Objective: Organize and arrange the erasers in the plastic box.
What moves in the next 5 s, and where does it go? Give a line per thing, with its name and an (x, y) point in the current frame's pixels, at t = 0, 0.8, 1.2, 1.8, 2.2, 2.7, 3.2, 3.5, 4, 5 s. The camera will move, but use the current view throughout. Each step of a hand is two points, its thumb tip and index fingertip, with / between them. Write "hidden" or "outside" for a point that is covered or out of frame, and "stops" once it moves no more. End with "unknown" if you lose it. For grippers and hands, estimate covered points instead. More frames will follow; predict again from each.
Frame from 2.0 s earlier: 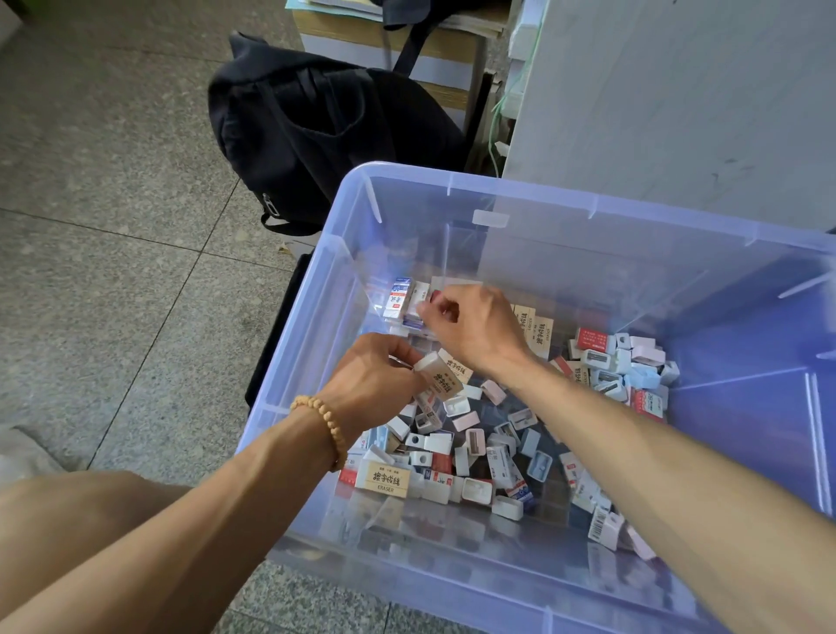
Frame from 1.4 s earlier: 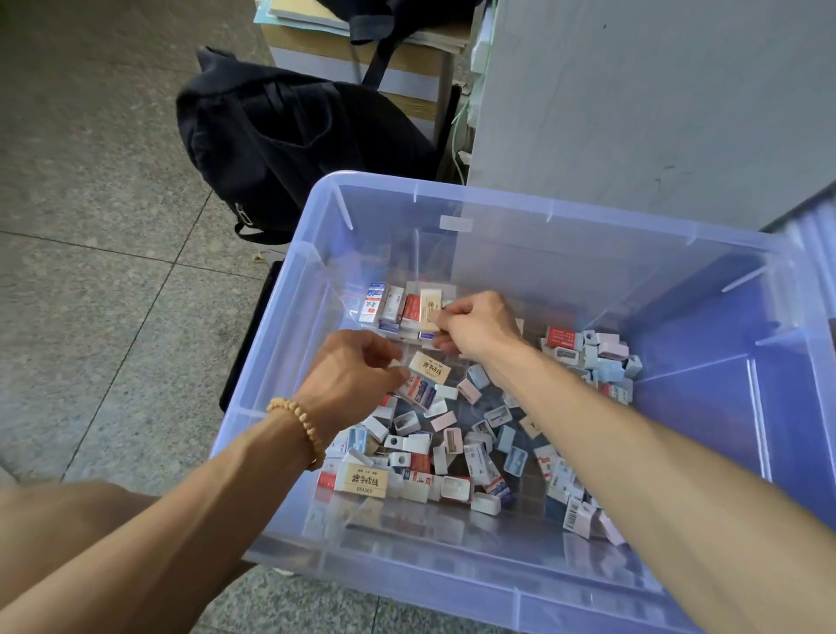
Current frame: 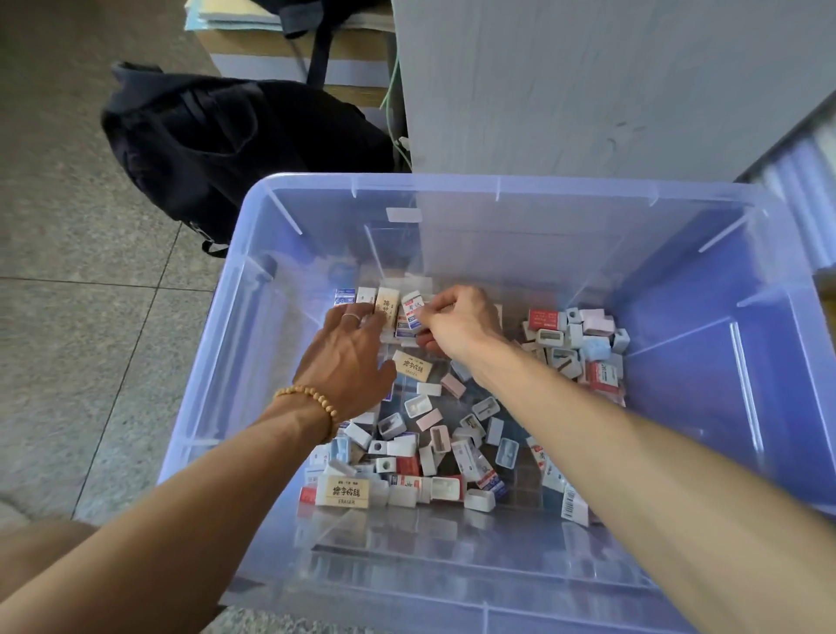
white eraser with blue and red sleeve: (490, 480) (490, 480) (490, 480) (504, 461) (514, 447) (528, 429) (532, 410) (515, 399) (490, 341) (484, 333)
red-sleeved eraser: hidden hidden hidden hidden hidden hidden hidden hidden (453, 405) (415, 346)
white eraser with blue and red sleeve: hidden hidden hidden hidden hidden hidden hidden hidden (422, 463) (401, 402)
left hand: (390, 356)/(383, 311) (386, 352)/(383, 307) (450, 480)/(453, 444) (422, 482)/(459, 471) (407, 483)/(446, 472) (411, 475)/(458, 470) (429, 485)/(454, 483) (429, 494)/(446, 484) (444, 440)/(461, 423) (419, 378)/(431, 373)
right hand: (419, 312)/(424, 310) (403, 329)/(420, 303) (500, 453)/(499, 442) (510, 480)/(499, 476) (486, 485)/(476, 474) (556, 430)/(528, 418) (554, 413)/(519, 398) (535, 403)/(500, 386) (495, 356)/(487, 338) (403, 358)/(412, 362)

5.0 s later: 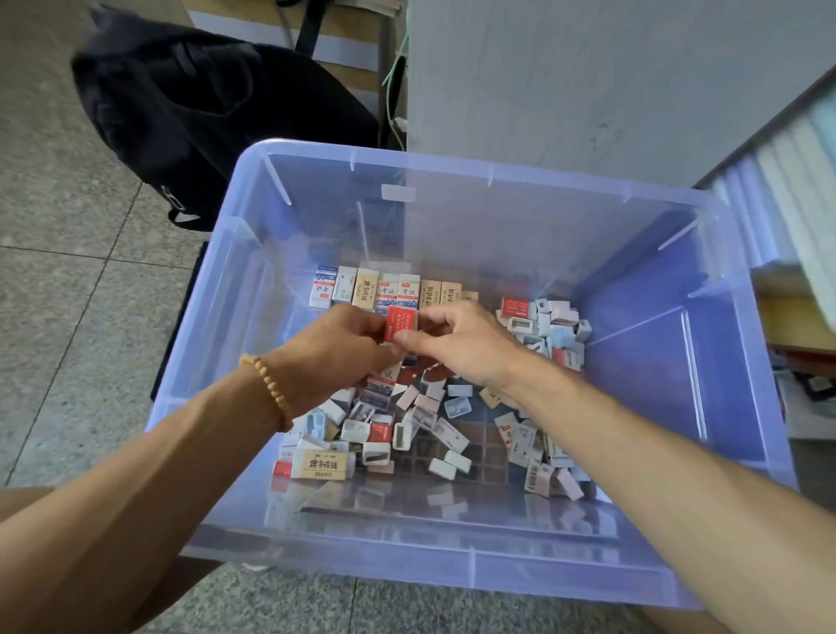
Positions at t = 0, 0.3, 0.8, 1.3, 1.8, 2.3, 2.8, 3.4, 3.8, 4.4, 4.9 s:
white eraser with blue and red sleeve: (465, 316) (462, 314) (455, 296) (448, 298) (495, 303) (473, 302) stops
red-sleeved eraser: (401, 323) (451, 296) (429, 290) stops
white eraser with blue and red sleeve: (383, 378) (385, 370) (380, 342) (397, 330) (451, 303) stops
tan eraser: hidden hidden hidden hidden hidden hidden hidden hidden hidden (514, 331) (496, 307)
tan eraser: hidden hidden hidden hidden hidden hidden hidden (514, 388) (508, 383) (536, 329) (522, 299)
tan eraser: (498, 394) (498, 394) (498, 394) (498, 394) (498, 394) (498, 394) (498, 394) (498, 394) (498, 394) (498, 394) (486, 427)
left hand: (402, 354)/(413, 350) (404, 337)/(404, 324) (387, 308)/(388, 301) (399, 296)/(387, 293) (451, 315)/(451, 288) (426, 321)/(426, 302) (472, 401)/(477, 369) (453, 434)/(476, 385) (478, 434)/(480, 399) (470, 435)/(468, 404) (464, 432)/(472, 407)
right hand: (388, 334)/(395, 340) (443, 304)/(448, 312) (449, 286)/(457, 310) (451, 277)/(448, 295) (488, 314)/(486, 323) (471, 302)/(484, 329) (516, 358)/(498, 350) (516, 410)/(495, 350) (503, 405)/(498, 369) (514, 335)/(523, 334) (494, 303)/(500, 311)

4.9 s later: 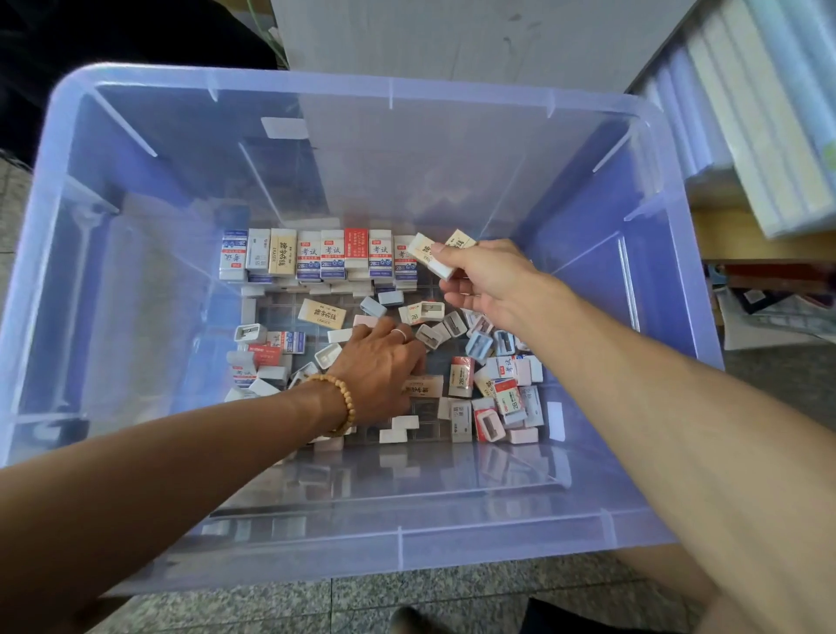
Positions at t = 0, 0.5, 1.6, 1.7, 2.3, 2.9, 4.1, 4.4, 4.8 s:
tan eraser: (321, 314) (321, 314) (321, 314) (321, 314) (321, 314) (321, 314) hidden hidden (359, 354)
tan eraser: (428, 255) (404, 253) stops
tan eraser: (458, 243) (423, 255) (230, 249) stops
tan eraser: (423, 386) (408, 341) (240, 338) (238, 334) (249, 275) (253, 242) stops
red-sleeved eraser: (454, 256) (454, 256) (454, 256) (454, 256) (454, 256) (454, 256) (454, 256) (447, 264) (440, 270)
left hand: (414, 391)/(420, 365) (410, 348)/(395, 342) (265, 354)/(264, 352) (262, 352)/(262, 350) (265, 289)/(264, 289) (274, 300)/(272, 302) (357, 376)/(364, 307) (360, 372)/(364, 310) (358, 367)/(373, 330)
right hand: (430, 251)/(439, 259) (398, 260)/(412, 262) (231, 254)/(242, 255) (230, 252)/(244, 259) (272, 284)/(282, 285) (263, 239)/(272, 260) (458, 294)/(467, 256) (461, 297)/(458, 259) (446, 285)/(449, 268)

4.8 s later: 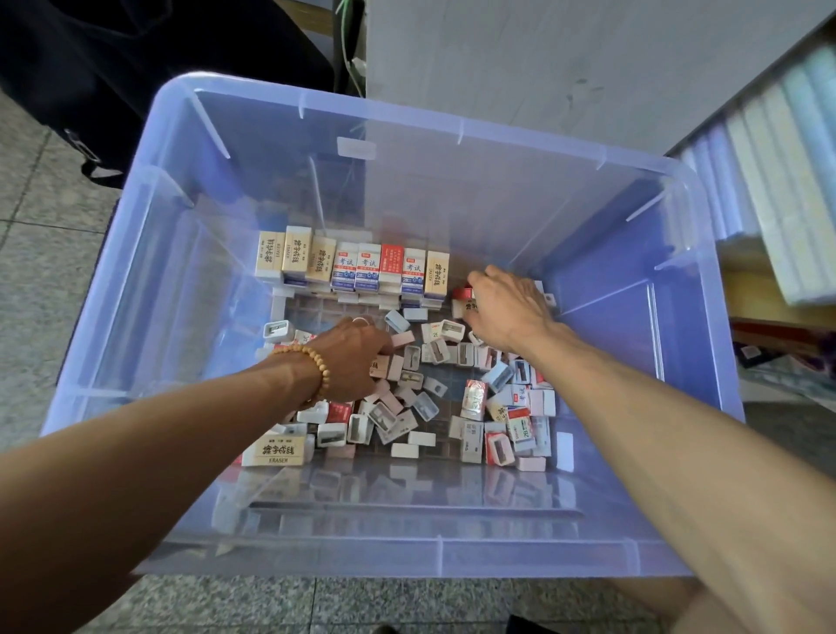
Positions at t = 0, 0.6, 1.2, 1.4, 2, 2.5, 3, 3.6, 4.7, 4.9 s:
tan eraser: (379, 366) (383, 379) (374, 394) (376, 395) (380, 403) (372, 374) (320, 335) (292, 303) stops
red-sleeved eraser: (464, 294) (450, 347) (457, 346) (460, 340) (450, 319) (436, 290) (386, 247) (353, 260) (321, 254) (319, 249)
tan eraser: hidden hidden (442, 357) (439, 349) (430, 333) (413, 301) (346, 275) (344, 257) stops
left hand: (378, 379)/(394, 344) (389, 388)/(395, 385) (386, 405)/(391, 393) (380, 408)/(382, 402) (371, 425)/(378, 413) (382, 398)/(380, 386) (320, 351)/(325, 342) (313, 325)/(310, 313) stops
right hand: (469, 309)/(473, 293) (454, 349)/(450, 348) (464, 356)/(458, 350) (449, 353)/(457, 347) (428, 339)/(428, 339) (410, 310)/(413, 306) (370, 270)/(368, 266) (338, 291)/(346, 244) (330, 271)/(331, 234) (326, 263)/(325, 248)

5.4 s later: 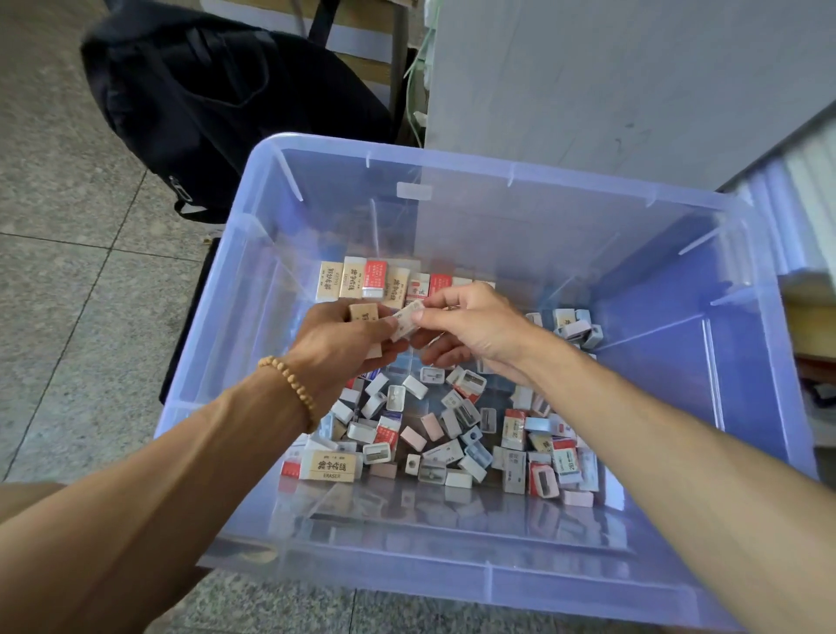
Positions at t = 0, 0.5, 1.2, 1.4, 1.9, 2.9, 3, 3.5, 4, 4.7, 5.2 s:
tan eraser: (366, 322) (383, 332) (453, 293) (444, 294) (438, 288) stops
white eraser: (408, 319) (415, 287) stops
large tan eraser: (329, 465) (329, 465) (329, 465) (329, 465) (329, 465) (342, 464) (346, 464) (368, 463) (399, 456) (447, 455) (446, 454)
left hand: (393, 325)/(391, 320) (378, 317)/(378, 311) (393, 319)/(395, 288) (394, 321)/(404, 284) (388, 330)/(402, 289) (333, 462)/(373, 441) (339, 463)/(377, 445) (365, 472)/(374, 453) (391, 462)/(400, 449) (447, 444)/(446, 453) (432, 446)/(447, 449)
right hand: (412, 319)/(411, 318) (433, 291)/(427, 288) (445, 315)/(457, 282) (437, 318)/(454, 275) (434, 309)/(444, 287) (463, 401)/(456, 382) (478, 407)/(468, 390) (496, 415)/(487, 393) (537, 425)/(510, 418) (517, 484)/(503, 458) (528, 493)/(503, 453)

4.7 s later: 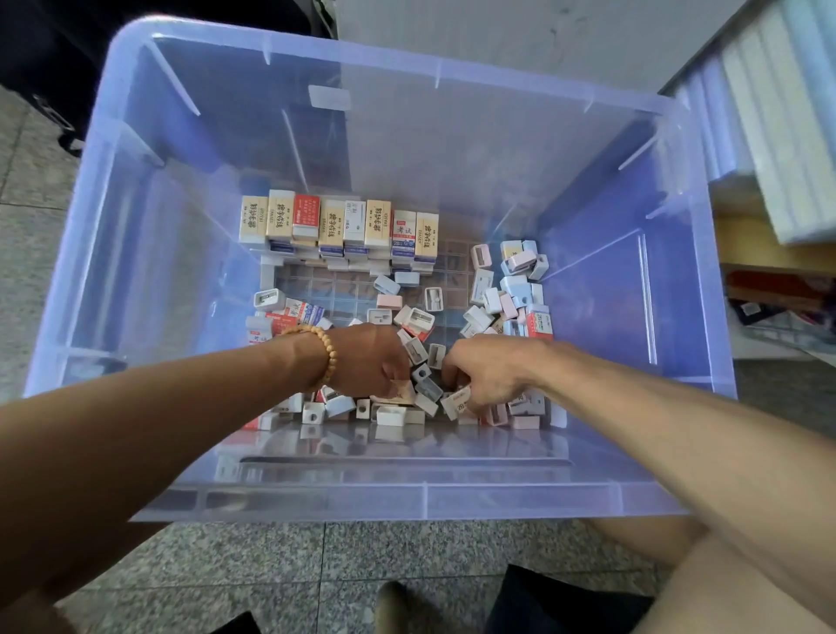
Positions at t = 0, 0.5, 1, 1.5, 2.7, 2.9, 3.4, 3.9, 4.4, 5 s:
large tan eraser: (396, 393) (395, 392) (403, 393) (391, 335) (325, 251) (313, 243) (307, 235) (311, 237) stops
red-sleeved eraser: hidden hidden (461, 379) (432, 325) (353, 256) (345, 250) stops
white eraser: hidden hidden (449, 337) (430, 294) (440, 244) (421, 226) (402, 230) stops
white eraser with red band: hidden hidden (462, 341) (451, 283) (456, 227) (442, 209) (453, 234) (432, 231) (418, 228) (427, 228)
left hand: (395, 383)/(395, 392) (380, 386)/(396, 389) (404, 403)/(402, 393) (400, 359)/(399, 349) (372, 260)/(359, 267) (364, 248)/(351, 254) (365, 238)/(350, 251) stops
right hand: (467, 415)/(454, 393) (478, 422)/(455, 388) (461, 359)/(454, 355) (433, 306)/(422, 298) (431, 242)/(435, 237) (416, 217)/(424, 221) (457, 220)/(452, 225) (433, 220)/(441, 224) (416, 225)/(436, 226) (411, 229)/(439, 223)

